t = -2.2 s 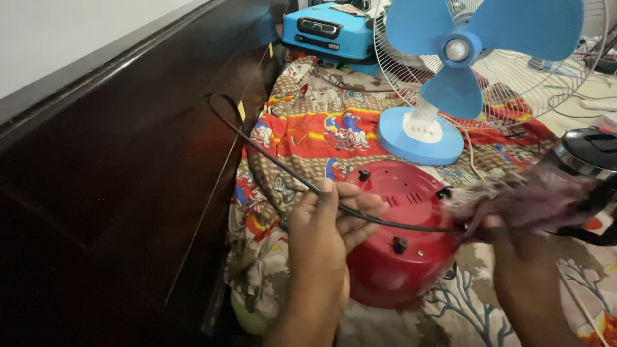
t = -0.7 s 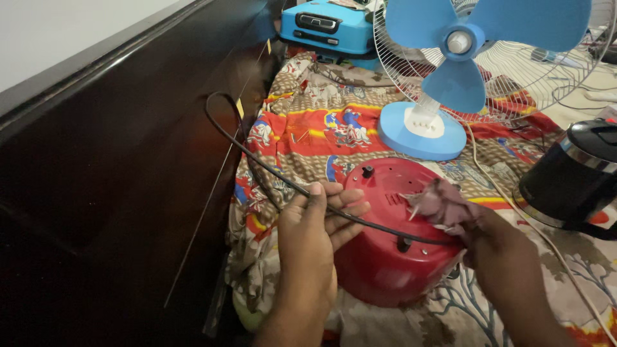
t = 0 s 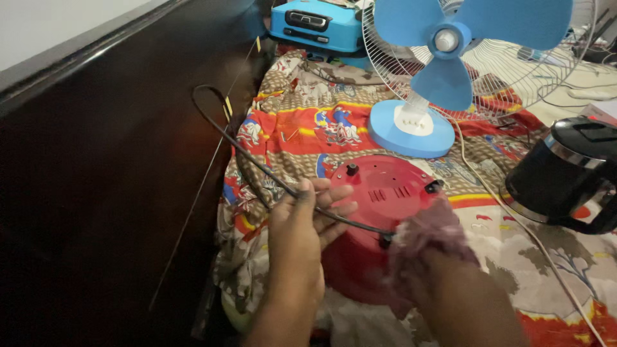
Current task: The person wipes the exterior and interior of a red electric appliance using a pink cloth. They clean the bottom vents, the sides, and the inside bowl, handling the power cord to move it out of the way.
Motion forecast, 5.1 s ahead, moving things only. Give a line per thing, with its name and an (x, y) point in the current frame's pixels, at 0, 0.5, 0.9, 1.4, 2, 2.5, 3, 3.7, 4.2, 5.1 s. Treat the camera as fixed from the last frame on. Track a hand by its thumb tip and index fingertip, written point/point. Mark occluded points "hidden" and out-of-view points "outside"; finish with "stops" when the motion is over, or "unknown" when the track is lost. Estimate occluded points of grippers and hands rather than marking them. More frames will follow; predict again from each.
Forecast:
pink cloth: (429, 243) (401, 247) (441, 242) (430, 233) (425, 238) (413, 240) (415, 226) (398, 272) (390, 238) (456, 222)
black power cord with plug: (275, 178) (278, 171) (277, 178) (311, 182) (301, 181) (333, 187) (358, 195) (330, 192) (344, 194) (353, 206)
left hand: (303, 182)/(325, 185) (302, 179)/(321, 177) (303, 180)/(318, 179) (338, 202)/(327, 170) (318, 186)/(308, 158) (351, 230)/(334, 173) (370, 232)/(359, 168) (344, 207)/(337, 189) (345, 204)/(347, 194) (359, 214)/(362, 194)
right hand: (410, 275)/(420, 266) (425, 271)/(420, 230) (470, 254)/(447, 225) (458, 248)/(445, 219) (452, 259)/(442, 228) (434, 267)/(423, 230) (433, 238)/(431, 210) (423, 280)/(411, 273) (399, 263)/(384, 225) (457, 236)/(458, 223)

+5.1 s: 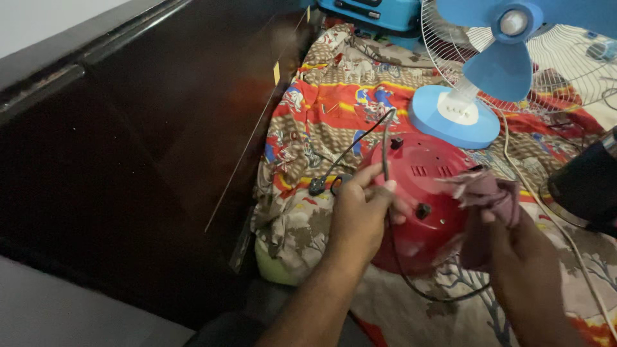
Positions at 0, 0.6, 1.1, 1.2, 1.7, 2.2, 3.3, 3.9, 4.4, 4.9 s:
pink cloth: (487, 207) (469, 214) (510, 197) (498, 201) (501, 215) (469, 228) (476, 208) (454, 214) (465, 198) (463, 212)
black power cord with plug: (387, 178) (462, 151) (473, 120) (460, 117) (465, 129) (429, 147) (437, 187) (431, 180) (437, 176) (452, 186)
left hand: (393, 186)/(397, 169) (445, 237)/(446, 218) (430, 281)/(446, 270) (428, 282)/(451, 266) (446, 283)/(440, 284) (441, 316)/(460, 258) (444, 216)/(456, 180) (425, 203)/(433, 186) (434, 196)/(450, 182) (443, 210)/(463, 203)
right hand: (487, 220)/(488, 210) (456, 244)/(471, 205) (530, 178)/(504, 180) (518, 191)/(484, 188) (525, 198)/(500, 186) (482, 256)/(461, 220) (503, 200)/(468, 196) (450, 228)/(450, 210) (440, 223)/(437, 195) (499, 195)/(448, 197)

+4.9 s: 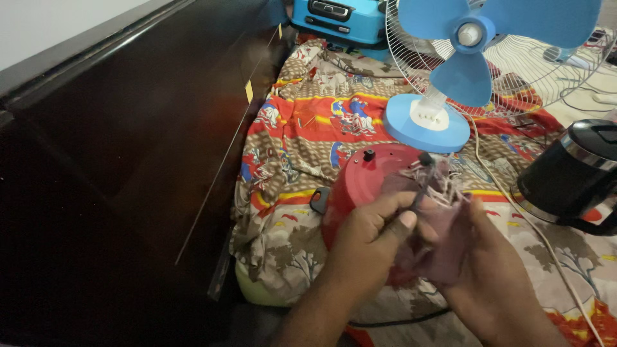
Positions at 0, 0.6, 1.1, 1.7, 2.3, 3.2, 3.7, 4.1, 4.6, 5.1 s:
pink cloth: (436, 217) (434, 208) (437, 214) (452, 216) (436, 231) (412, 224) (426, 212) (449, 204) (456, 195) (432, 204)
black power cord with plug: (420, 193) (436, 222) (428, 229) (431, 215) (417, 225) (290, 291) (273, 261) (267, 260) (270, 260) (268, 267)
left hand: (413, 218)/(432, 209) (418, 241)/(430, 232) (420, 242)/(406, 234) (399, 235)/(396, 208) (409, 236)/(404, 221) (399, 244)/(391, 218) (400, 222)/(404, 196) (409, 198)/(413, 187) (417, 204)/(417, 200) (413, 211)/(411, 207)
right hand: (467, 198)/(420, 203) (467, 205)/(442, 193) (452, 213)/(440, 204) (509, 205)/(473, 191) (441, 220)/(435, 211) (417, 237)/(408, 202) (426, 230)/(431, 181) (464, 203)/(460, 173) (459, 208)/(460, 197) (433, 216)/(431, 183)

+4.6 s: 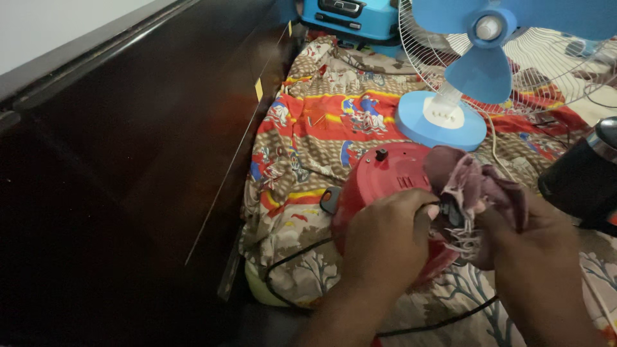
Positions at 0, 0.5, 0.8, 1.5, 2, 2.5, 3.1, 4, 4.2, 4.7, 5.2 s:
red electric cooker: (393, 198) (393, 198) (393, 198) (393, 198) (393, 198) (393, 198) (393, 198) (393, 198) (393, 198) (393, 198) (409, 216)
pink cloth: (474, 198) (451, 206) (479, 210) (475, 223) (470, 203) (446, 206) (465, 214) (505, 201) (533, 195) (485, 205) (423, 220)
black power cord with plug: (281, 262) (279, 269) (279, 272) (281, 251) (279, 260) (282, 266) (295, 274) (318, 156) (301, 151) (298, 182) (298, 182)
left hand: (435, 207)/(434, 202) (430, 214)/(428, 209) (439, 229)/(432, 219) (448, 234)/(457, 188) (455, 208)/(451, 181) (433, 213)/(439, 202) (439, 247)/(438, 234) (333, 166)/(314, 137) (327, 171)/(291, 131) (358, 192)/(336, 146) (348, 192)/(343, 180)
right hand: (478, 211)/(479, 199) (451, 219)/(449, 184) (491, 206)/(483, 184) (467, 228)/(455, 212) (501, 212)/(476, 193) (451, 226)/(458, 180) (470, 221)/(454, 194) (513, 201)/(509, 184) (537, 202)/(535, 173) (496, 213)/(486, 195) (431, 244)/(425, 202)

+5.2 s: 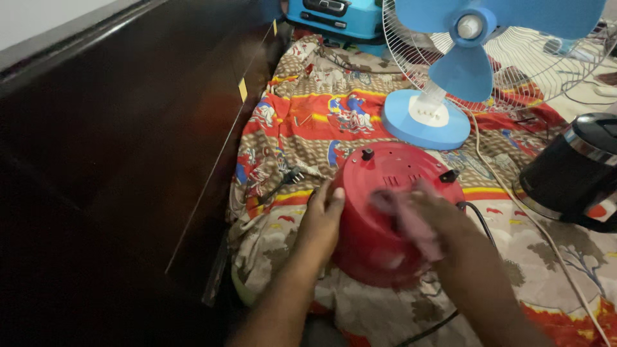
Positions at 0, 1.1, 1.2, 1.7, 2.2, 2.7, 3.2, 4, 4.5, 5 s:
red electric cooker: (393, 214) (394, 210) (396, 208) (434, 196) (400, 196) (396, 193) (411, 198) (429, 207) (428, 202) (427, 202)
pink cloth: (410, 217) (450, 212) (463, 206) (553, 205) (438, 213) (431, 209) (431, 185) (446, 191) (425, 173) (449, 161)
left hand: (337, 191)/(332, 179) (331, 194)/(329, 190) (331, 195)/(327, 189) (367, 183)/(369, 168) (410, 222)/(410, 205) (401, 193)/(405, 169) (406, 183)/(405, 141) (403, 158)/(409, 159) (386, 160)/(398, 157) (393, 163)/(410, 146)
right hand: (418, 241)/(411, 200) (456, 228)/(462, 190) (467, 229)/(472, 193) (539, 213)/(536, 211) (423, 239)/(441, 185) (416, 229)/(436, 187) (440, 203)/(432, 162) (441, 205)/(458, 156) (420, 198)/(420, 163) (442, 185)/(455, 141)

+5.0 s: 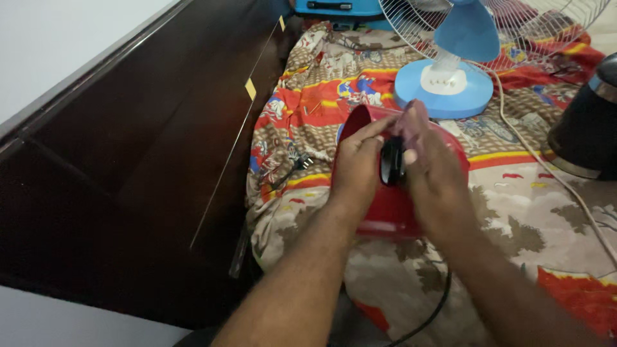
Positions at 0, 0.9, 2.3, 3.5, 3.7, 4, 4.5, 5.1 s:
red electric cooker: (397, 173) (392, 170) (379, 171) (385, 177) (385, 176) (395, 167) (397, 155) (408, 170)
pink cloth: (413, 130) (376, 171) (380, 167) (425, 146) (394, 141) (462, 134) (466, 194) (444, 160)
left hand: (378, 140)/(395, 121) (370, 125)/(386, 111) (350, 119)/(340, 108) (389, 152)/(386, 147) (408, 166)/(398, 147) (446, 211)/(411, 146) (398, 202)/(423, 145) (382, 213)/(408, 182)
right hand: (407, 155)/(418, 109) (398, 196)/(376, 158) (375, 192)/(379, 148) (433, 155)/(431, 128) (410, 173)/(394, 145) (466, 141)/(465, 118) (485, 158)/(469, 154) (447, 162)/(446, 145)

